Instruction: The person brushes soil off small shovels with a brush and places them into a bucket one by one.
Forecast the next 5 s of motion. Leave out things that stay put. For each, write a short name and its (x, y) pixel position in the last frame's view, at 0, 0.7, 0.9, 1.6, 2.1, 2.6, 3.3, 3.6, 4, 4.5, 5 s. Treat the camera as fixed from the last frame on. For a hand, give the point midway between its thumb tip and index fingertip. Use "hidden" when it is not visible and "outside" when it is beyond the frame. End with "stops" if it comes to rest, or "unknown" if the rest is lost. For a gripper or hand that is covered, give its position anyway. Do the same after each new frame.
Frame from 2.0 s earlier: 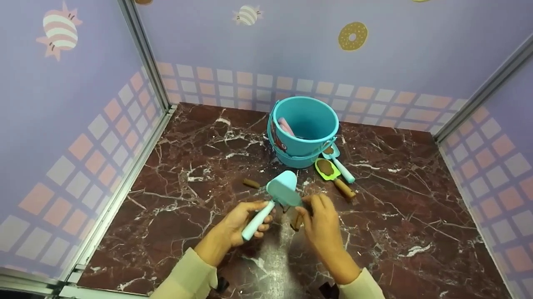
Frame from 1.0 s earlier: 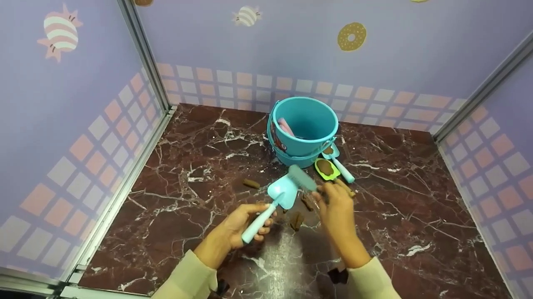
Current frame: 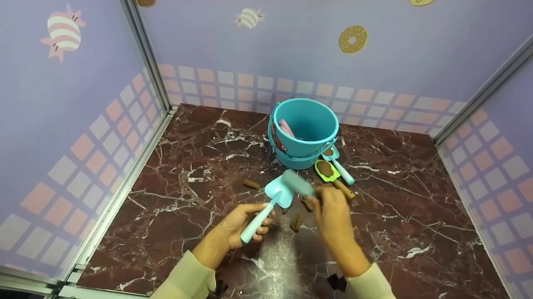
light blue pointed toy shovel: (271, 205) (271, 205) (270, 203) (273, 204) (278, 154) (302, 126) (302, 139) (303, 139) (297, 134) stops
gray-green scrub brush: (305, 188) (306, 184) (282, 203) (316, 183) (324, 190) (324, 194) (332, 195) (333, 196) (344, 196) (356, 195) (369, 199)
left hand: (267, 206) (267, 206) (265, 204) (268, 206) (265, 157) (290, 124) (295, 128) (296, 128) (295, 137) (284, 174) (326, 190)
right hand: (309, 192) (308, 189) (293, 201) (318, 186) (327, 193) (328, 197) (335, 198) (336, 199) (349, 199) (362, 200) (373, 204)

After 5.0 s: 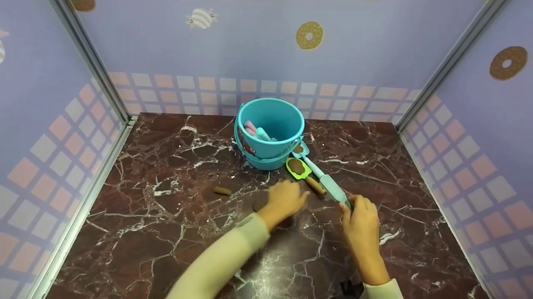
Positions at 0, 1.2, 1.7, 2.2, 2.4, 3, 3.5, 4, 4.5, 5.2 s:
gray-green scrub brush: (338, 194) (341, 197) (322, 195) (295, 197) (280, 199) (281, 197) (267, 200) (281, 194) (271, 199) (264, 201)
green shovel with wooden handle: (304, 175) (300, 173) (281, 184) (258, 196) (259, 198) (256, 200) (259, 202) (254, 203) stops
left hand: (297, 189) (300, 180) (271, 184) (244, 193) (240, 194) (242, 199) (242, 202) (240, 204) stops
right hand: (342, 198) (345, 202) (327, 199) (300, 201) (286, 204) (284, 204) (274, 205) (284, 201) (277, 205) (270, 206)

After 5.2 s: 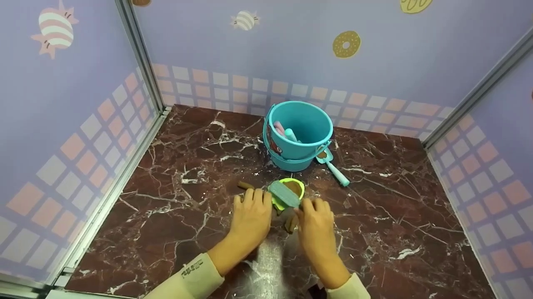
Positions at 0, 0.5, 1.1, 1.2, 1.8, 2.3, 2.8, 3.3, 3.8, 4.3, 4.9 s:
gray-green scrub brush: (290, 199) (295, 194) (295, 194) (291, 196) (291, 194) (294, 194) (293, 196) (313, 184) (303, 192) (289, 199) (309, 190)
green shovel with wooden handle: (280, 199) (276, 197) (276, 197) (274, 196) (275, 196) (276, 196) (275, 198) (274, 198) (274, 198) (275, 198) (270, 194)
right hand: (295, 204) (298, 202) (298, 202) (295, 204) (295, 202) (297, 199) (296, 204) (313, 194) (304, 198) (295, 205) (313, 196)

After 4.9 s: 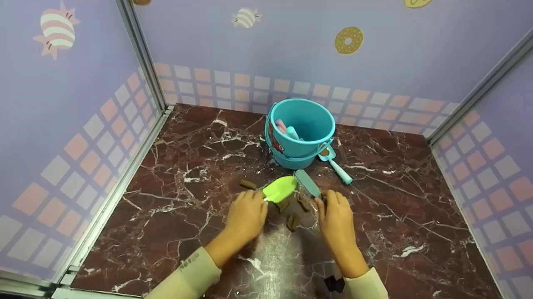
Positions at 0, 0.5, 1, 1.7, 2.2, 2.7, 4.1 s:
gray-green scrub brush: (311, 188) (314, 187) (286, 203) (289, 201) (308, 186) (304, 190) (308, 188)
green shovel with wooden handle: (272, 193) (270, 195) (273, 196) (275, 200) (276, 201) stops
left hand: (262, 198) (265, 197) (265, 199) (268, 203) (268, 202) (268, 204) (269, 208)
right hand: (316, 194) (317, 194) (292, 206) (297, 204) (308, 196) stops

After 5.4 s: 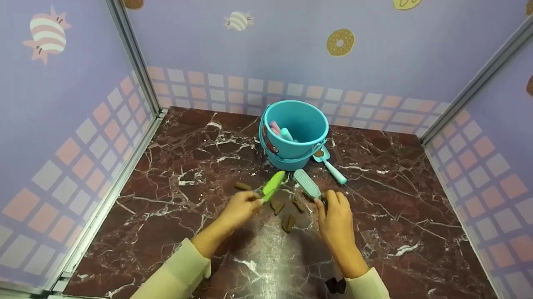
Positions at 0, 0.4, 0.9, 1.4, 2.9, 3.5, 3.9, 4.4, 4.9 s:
gray-green scrub brush: (311, 189) (316, 189) (315, 198) (322, 200) (337, 195) (346, 197) (354, 196) (353, 197) (349, 188)
green shovel with wooden handle: (268, 191) (267, 179) (287, 128) (297, 124) (296, 140) stops
light blue rounded toy shovel: (327, 164) (327, 164) (327, 164) (327, 164) (327, 164) (327, 164) (325, 157) (325, 158) (316, 170)
left hand: (261, 199) (254, 177) (274, 132) (286, 125) (268, 166) (320, 171) (328, 163) (322, 162) (302, 171)
right hand: (316, 195) (319, 196) (318, 206) (325, 208) (340, 202) (349, 204) (358, 204) (357, 204) (352, 197)

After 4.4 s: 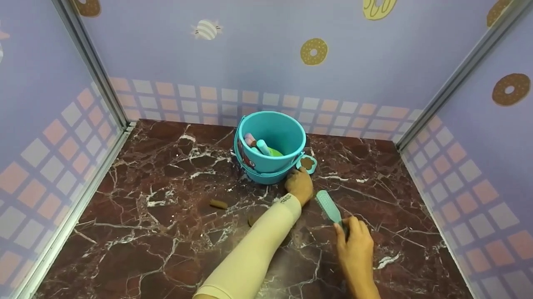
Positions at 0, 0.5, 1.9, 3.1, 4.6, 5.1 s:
gray-green scrub brush: (332, 213) (328, 204) (282, 208) (275, 216) (274, 216) (284, 209)
light blue rounded toy shovel: (303, 169) (294, 185) (257, 219) (249, 223) stops
left hand: (301, 173) (280, 185) (240, 214) stops
right hand: (337, 220) (331, 212) (287, 216) (281, 223) (278, 222) (287, 219)

